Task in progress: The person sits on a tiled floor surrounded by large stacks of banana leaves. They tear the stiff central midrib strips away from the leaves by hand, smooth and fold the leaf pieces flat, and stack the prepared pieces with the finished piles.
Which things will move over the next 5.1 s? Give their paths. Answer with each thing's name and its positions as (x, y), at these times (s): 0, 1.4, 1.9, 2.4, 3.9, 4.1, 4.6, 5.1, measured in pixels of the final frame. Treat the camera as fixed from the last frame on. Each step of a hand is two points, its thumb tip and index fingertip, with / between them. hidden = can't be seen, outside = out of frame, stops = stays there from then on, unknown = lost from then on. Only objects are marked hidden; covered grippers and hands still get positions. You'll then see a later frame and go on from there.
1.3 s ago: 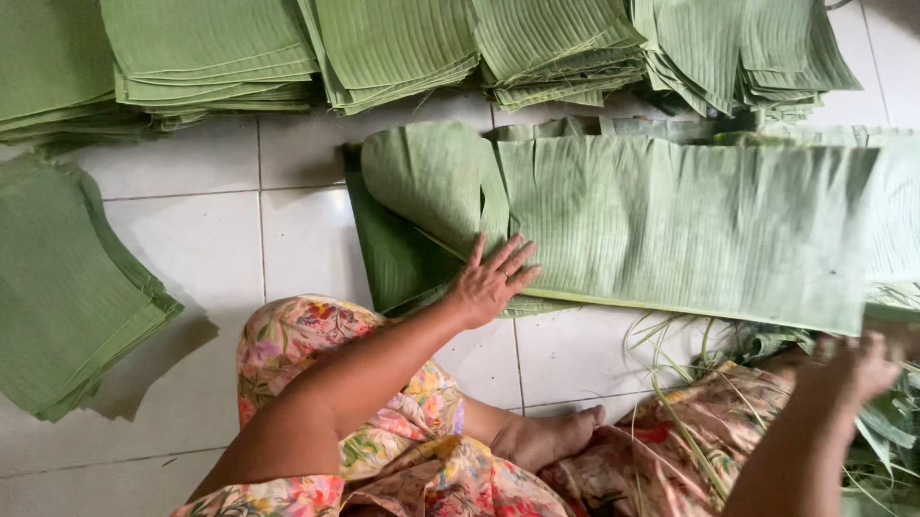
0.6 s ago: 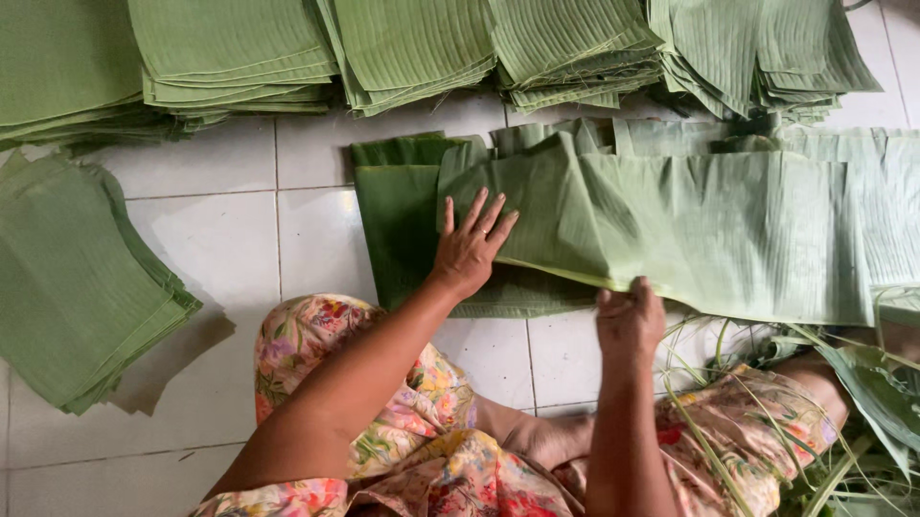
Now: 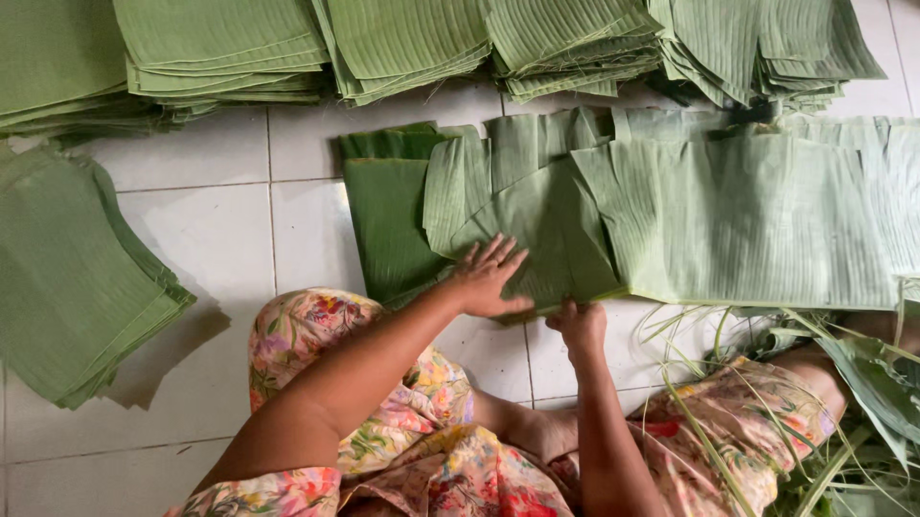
long banana leaf: (704, 223) (705, 218) (715, 219) (764, 272) (671, 232) (657, 233) (639, 234) (635, 234)
narrow banana leaf piece: (453, 194) (453, 194) (453, 194) (453, 194) (395, 177) (389, 183) (378, 200) (378, 200)
thin leaf midrib strip: hidden hidden hidden (699, 351) (502, 368) (498, 393) (489, 372) (518, 382)
left hand: (513, 303)/(518, 249) (506, 282)/(521, 268) (529, 292)/(542, 265) (530, 299)/(547, 266) (406, 185)/(354, 137) (480, 198)/(462, 154) (524, 277)/(538, 245) (527, 297)/(547, 280)
right hand: (568, 293)/(562, 296) (544, 293)/(541, 303) (556, 303)/(549, 318) (746, 381)/(726, 365) (536, 321)/(505, 321) (510, 324)/(497, 329) (493, 398)/(494, 402) (599, 364)/(601, 355)

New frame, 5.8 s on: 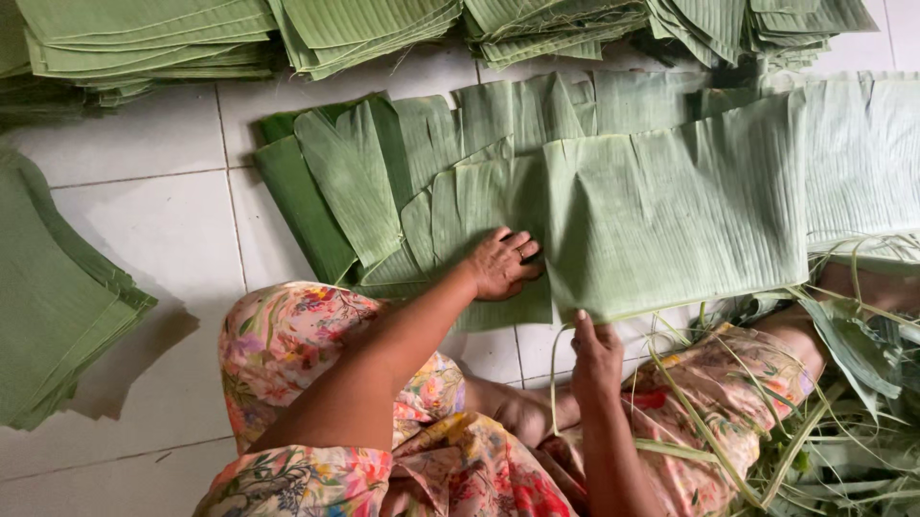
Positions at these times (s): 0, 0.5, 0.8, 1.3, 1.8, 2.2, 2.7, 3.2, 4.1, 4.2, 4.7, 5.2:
long banana leaf: (668, 215) (647, 229) (601, 211) (602, 213) (605, 213) (666, 249) (603, 203) (613, 197) (688, 191) (702, 205) (648, 193) (637, 191)
thin leaf midrib strip: (555, 373) (642, 449) (604, 420) (571, 384) (542, 353) (587, 434) hidden hidden (572, 384) (593, 466) hidden hidden
left hand: (522, 282)/(535, 271) (521, 198)/(518, 158) (509, 227)/(520, 193) (506, 248)/(521, 215) (516, 284)/(532, 272) (513, 234)/(522, 201) (504, 230)/(517, 197) (504, 244)/(522, 216) (521, 265)/(539, 241) (523, 267)/(542, 223) (490, 171)/(483, 132) (499, 228)/(514, 198)
right hand: (590, 312)/(586, 307) (564, 365)/(559, 367) (464, 337)/(462, 354) (589, 407)/(593, 390) (576, 294)/(576, 306) (641, 377)/(637, 365) (453, 338)/(446, 355) (595, 393)/(590, 384) (594, 308)/(587, 315) (650, 340)/(640, 341) (477, 333)/(463, 338) (558, 434)/(558, 430)

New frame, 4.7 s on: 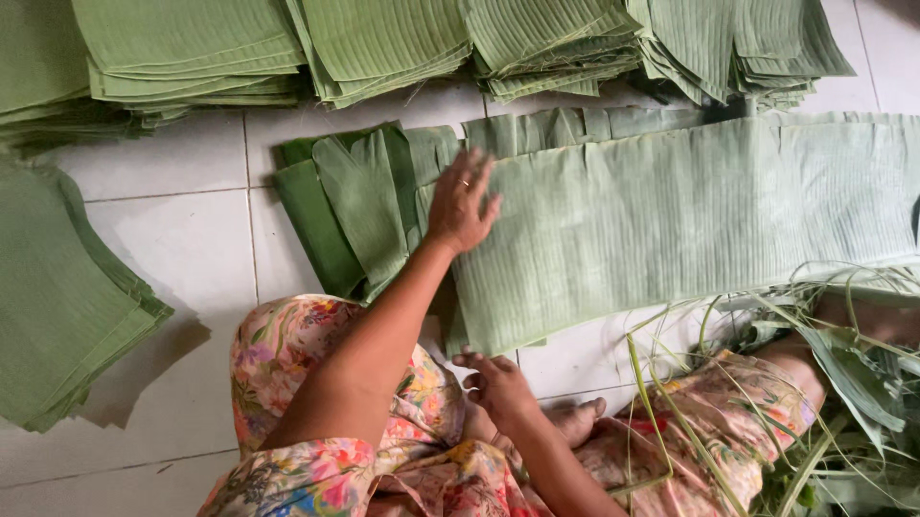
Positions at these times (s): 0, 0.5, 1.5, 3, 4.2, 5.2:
long banana leaf: (647, 223) (637, 221) (714, 234) (606, 227) (576, 213) (606, 214)
thin leaf midrib strip: hidden hidden (648, 403) (547, 341) (498, 375) (520, 348)
left hand: (495, 199)/(489, 162) (503, 254)/(518, 226) (526, 298)/(549, 258) (514, 296)/(532, 284) (508, 254)/(519, 222) (524, 299)/(534, 287)
right hand: (480, 356)/(465, 361) (560, 464)/(559, 460) (685, 378)/(682, 365) (574, 316)/(569, 322) (492, 402)/(494, 405) (588, 314)/(585, 320)

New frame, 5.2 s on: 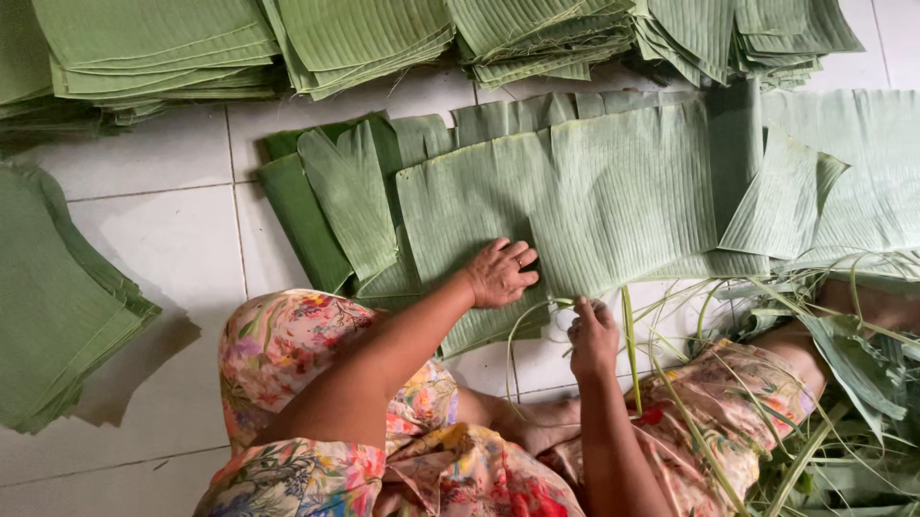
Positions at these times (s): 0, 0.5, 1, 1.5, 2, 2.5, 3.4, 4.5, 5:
long banana leaf: (604, 201) (630, 293) (636, 241) (635, 235) (562, 257) (522, 226) (528, 214) hidden hidden
stack of torn banana leaf pieces: (467, 230) (467, 230) (467, 230) (467, 230) (467, 230) (467, 230) (467, 230) (461, 236) (448, 251)
squarish banana leaf end piece: (783, 198) (783, 198) (783, 198) (783, 198) (783, 198) (783, 198) (783, 198) (783, 198) (597, 291)
thin leaf midrib strip: (517, 337) (580, 454) (526, 373) (535, 367) (502, 420) (477, 418) (527, 343) (512, 432) (515, 410)
left hand: (521, 289)/(531, 276) (515, 264)/(529, 215) (534, 275)/(542, 216) (533, 273)/(534, 205) (473, 168)/(437, 136) (507, 247)/(517, 212) (519, 281)/(534, 266) (508, 255)/(517, 219) (554, 248)/(544, 228)
right hand: (586, 303)/(583, 309) (650, 425)/(640, 416) (593, 319)/(577, 312) (581, 298)/(566, 297) (487, 353)/(480, 368) (469, 368)/(466, 382) (568, 292)/(563, 300) (541, 392)/(539, 396) (529, 435)/(524, 435)

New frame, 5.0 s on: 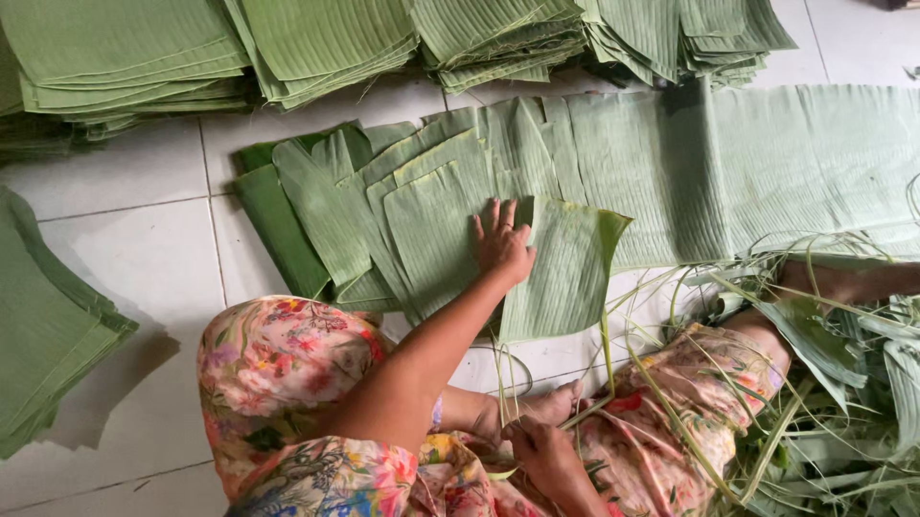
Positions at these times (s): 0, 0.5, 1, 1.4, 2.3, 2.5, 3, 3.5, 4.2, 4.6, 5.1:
squarish banana leaf end piece: (561, 270) (452, 229) (455, 230) (451, 242) (453, 244) (454, 246) (508, 252) (633, 260) (513, 265) (482, 286) (537, 273)
narrow banana leaf piece: (322, 208) (322, 208) (322, 208) (322, 208) (322, 208) (322, 208) (326, 207) (318, 190) (441, 233) (489, 261) (564, 249)
left hand: (532, 248)/(521, 230) (478, 227)/(474, 186) (493, 247)/(495, 215) (455, 296)/(481, 248) (457, 298)/(476, 281) (473, 292)/(487, 281) (341, 198)/(283, 179) (349, 207)/(291, 180) (433, 203)/(452, 201) (478, 231)/(482, 215) (498, 322)/(500, 303)
right hand: (518, 432)/(513, 434) (511, 424)/(508, 423) (767, 439)/(767, 423) (692, 313)/(703, 287) (498, 310)/(500, 310) (504, 308)/(508, 308) (625, 287)/(623, 275) (715, 307)/(724, 302) (578, 282)/(575, 271) (528, 291)/(521, 283) (595, 290)/(597, 289)

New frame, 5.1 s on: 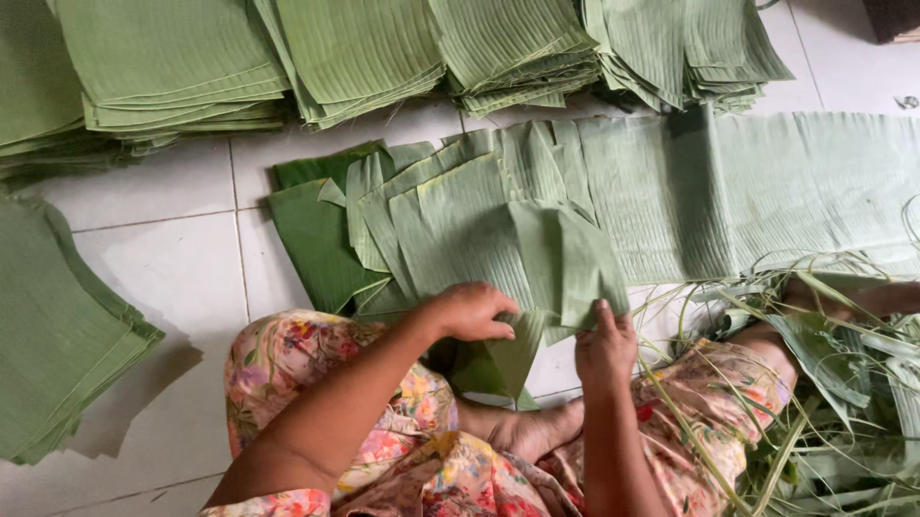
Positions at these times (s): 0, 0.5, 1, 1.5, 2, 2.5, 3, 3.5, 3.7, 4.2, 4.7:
stack of torn banana leaf pieces: (460, 237) (460, 237) (460, 237) (460, 237) (460, 237) (460, 237) (454, 277) (457, 282) (461, 258) (544, 272) (524, 263)
squarish banana leaf end piece: (553, 287) (660, 267) (795, 4) (722, 28) stops
narrow banana leaf piece: (575, 266) (667, 271) (822, 18) hidden hidden hidden hidden hidden hidden hidden hidden
small banana leaf sheet: (503, 352) (444, 302) (452, 303) (472, 279) (489, 239) (469, 263) (468, 272) (465, 287) hidden hidden hidden
left hand: (510, 336)/(512, 317) (444, 232)/(437, 206) (444, 248)/(440, 225) (456, 231)/(459, 212) (459, 256)/(460, 228) (378, 229)/(374, 218) (433, 263)/(410, 253) (433, 261)/(393, 233) (445, 246)/(379, 209) (469, 262)/(474, 234) (474, 258)/(477, 252)
right hand: (604, 306)/(606, 305) (729, 310)/(733, 294) (855, 96)/(850, 76) (606, 229)/(590, 243) (523, 263)/(494, 255) (516, 276)/(552, 232) (518, 241)/(530, 241) (502, 283)/(510, 267) (530, 289)/(532, 281) (536, 290)/(548, 277) (559, 283)/(556, 280)

